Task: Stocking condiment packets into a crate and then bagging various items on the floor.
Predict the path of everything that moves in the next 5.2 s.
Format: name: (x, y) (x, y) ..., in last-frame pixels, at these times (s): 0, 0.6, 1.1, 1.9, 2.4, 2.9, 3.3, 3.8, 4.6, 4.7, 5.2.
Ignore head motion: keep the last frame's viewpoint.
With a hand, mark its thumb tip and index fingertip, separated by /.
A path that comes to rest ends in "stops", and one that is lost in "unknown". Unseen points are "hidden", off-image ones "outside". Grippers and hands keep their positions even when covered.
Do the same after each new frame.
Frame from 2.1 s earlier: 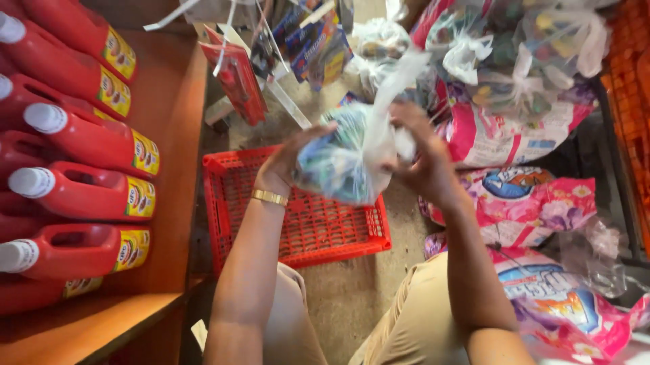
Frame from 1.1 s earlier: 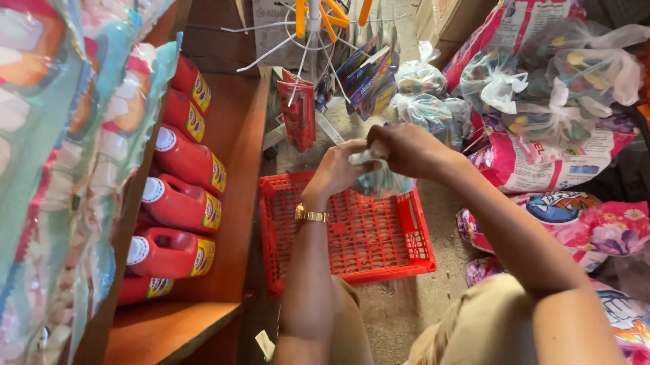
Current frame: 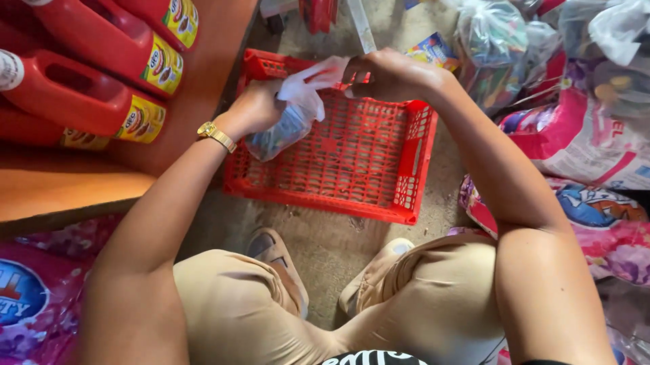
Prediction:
small knotted clear bag of packets: (281, 124) (284, 110) (279, 111) (290, 114) stops
clear bag of packets with long white handles: (604, 28) (604, 28) (604, 28) (604, 28) outside (606, 63) (458, 81) (456, 98) (368, 100) (355, 111) (334, 125)
left hand: (285, 103)/(285, 93) (279, 115)/(271, 112) (265, 119)/(268, 119) (436, 126)/(430, 123) (539, 95)/(550, 87) (546, 62)/(564, 34) (407, 68)/(413, 70) (438, 102)/(440, 84) (372, 112)/(373, 86) (362, 114)/(361, 98) (332, 130)/(333, 118)
right hand: (350, 93)/(345, 82) (355, 113)/(356, 105) (344, 147)/(346, 147) (555, 21)/outside (610, 34)/(618, 42) (618, 18)/(617, 7) (491, 87)/(480, 75) (477, 92)/(482, 59) (380, 95)/(379, 85) (365, 103)/(368, 96) (348, 124)/(342, 125)

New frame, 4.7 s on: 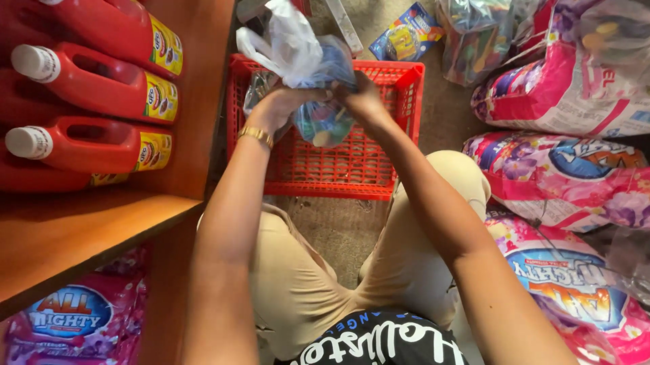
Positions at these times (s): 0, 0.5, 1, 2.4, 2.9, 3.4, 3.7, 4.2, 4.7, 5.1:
clear bag of packets with long white handles: (322, 93) (313, 109) (317, 116) (320, 113) (348, 105) stops
blue and yellow blister pack: (405, 36) (405, 36) (405, 36) (405, 36) (405, 36) (405, 36) (430, 14) outside outside outside
left hand: (330, 96)/(328, 78) (313, 113)/(313, 100) (304, 124)/(302, 109) (335, 95)/(333, 81) (391, 64)/(397, 45) (389, 81)/(392, 73) (381, 76)/(384, 73) outside outside outside
right hand: (333, 83)/(337, 74) (326, 104)/(320, 107) (324, 117)/(332, 102) (333, 84)/(327, 77) (451, 36)/(453, 31) (450, 33)/(446, 34) (438, 23)/(439, 27) outside outside outside

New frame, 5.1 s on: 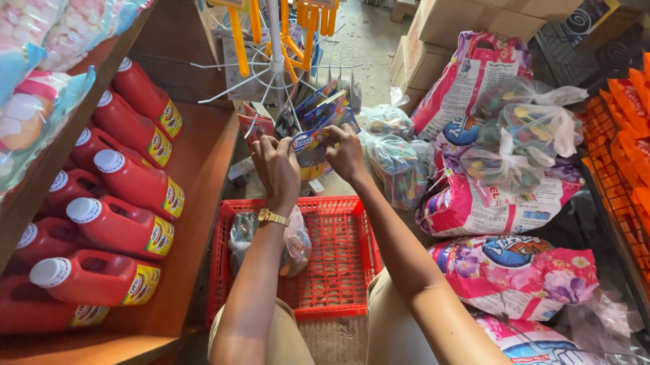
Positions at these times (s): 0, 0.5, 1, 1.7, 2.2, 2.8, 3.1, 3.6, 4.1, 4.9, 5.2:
knotted clear bag of colorful packets: (503, 167) (503, 167) (503, 167) (492, 167) (489, 175) (372, 194) (341, 209) (339, 222) (326, 238) stops
blue and yellow blister pack: (313, 152) (310, 139) stops
left hand: (293, 146)/(289, 137) (291, 133)/(287, 125) (327, 186)/(329, 176) (390, 217)/(395, 214) (385, 212)/(390, 209) (350, 179)/(358, 197) (322, 183)/(336, 185) (323, 199)/(329, 209) (308, 224)/(310, 234) (313, 219)/(316, 229) (318, 225)/(320, 232)
right hand: (322, 140)/(320, 133) (311, 138)/(321, 116) (358, 139)/(357, 122) (500, 177)/(515, 160) (518, 161)/(522, 159) (394, 170)/(399, 171) (346, 183)/(342, 177) (339, 208)/(336, 205) (323, 226)/(320, 222) (323, 239)/(318, 234) (327, 250)/(324, 246)

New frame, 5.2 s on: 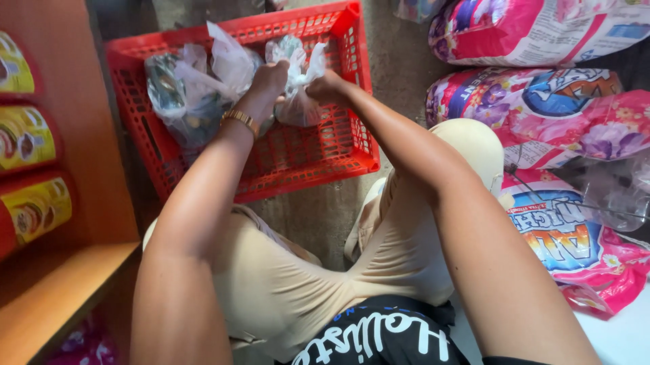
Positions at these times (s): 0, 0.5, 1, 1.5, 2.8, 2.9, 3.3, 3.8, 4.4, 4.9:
knotted clear bag of colorful packets: (296, 83) outside stops
clear bag of yellow and mixed packets: hidden hidden outside hidden hidden hidden hidden outside outside (474, 32)
red plastic crate: (244, 104) (244, 104) (244, 104) (265, 105) (423, 57) stops
left hand: (287, 63)/(292, 73) (318, 53)/(329, 41) (331, 56)/(347, 15) (179, 52)/(166, 42) outside outside (455, 11)/(461, 9) outside outside (416, 66)/(430, 36)
right hand: (305, 95)/(300, 90) (322, 68)/(318, 63) (306, 70)/(303, 63) (330, 12)/(330, 6) unknown

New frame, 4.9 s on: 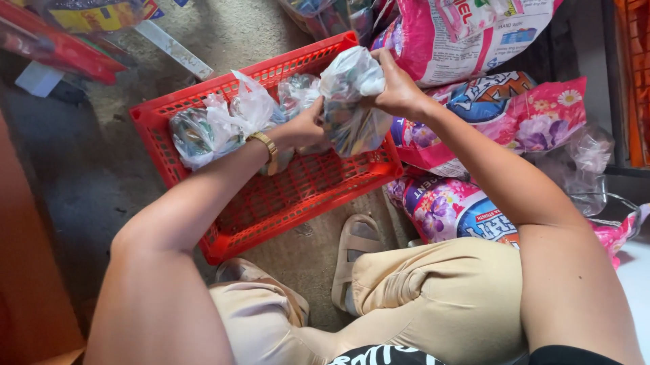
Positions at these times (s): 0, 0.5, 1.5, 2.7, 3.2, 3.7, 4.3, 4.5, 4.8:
clear bag of yellow and mixed packets: (353, 103) (339, 101) (334, 98) (324, 106) stops
clear bag of blue-green packets: hidden hidden hidden outside outside outside (314, 34) (309, 49) (284, 74)
left hand: (322, 135)/(329, 107) (301, 135)/(305, 127) (296, 133)/(302, 126) (289, 118)/(296, 117) (284, 120)/(292, 117) (293, 106)/(302, 104) (311, 56)/(313, 44) (311, 69)/(310, 53) (296, 81)/(299, 68)
right hand: (360, 106)/(366, 58) (356, 84)/(358, 61) (333, 125)/(331, 88) outside outside outside (375, 23)/(356, 21) (350, 47)/(337, 43) (308, 69)/(308, 47)

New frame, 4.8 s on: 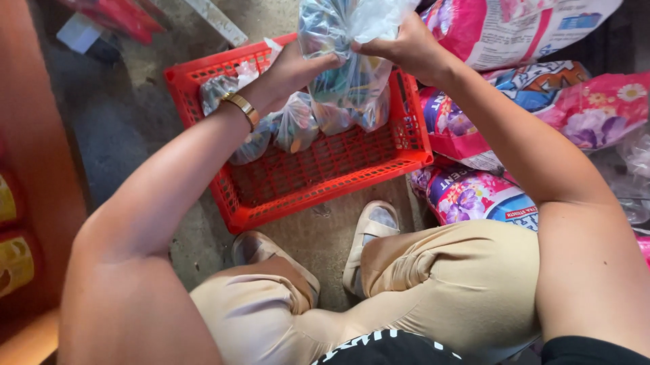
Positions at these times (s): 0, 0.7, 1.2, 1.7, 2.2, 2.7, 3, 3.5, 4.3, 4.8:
clear bag of blue-green packets: (343, 51) (122, 81) (186, 142) (209, 167) (232, 171) (285, 156) stops
left hand: (339, 62)/(341, 48) (209, 149)/(201, 130) (231, 182)/(236, 168) (245, 176)/(247, 174) (235, 175)/(239, 172) (272, 162)/(272, 163) (306, 81)/(301, 79) outside outside outside
right hand: (353, 50)/(355, 26) (227, 131)/(225, 115) (276, 190)/(270, 188) (293, 177)/(288, 161) (296, 188)/(293, 179) (306, 176)/(302, 169) (300, 113)/(296, 109) outside outside outside

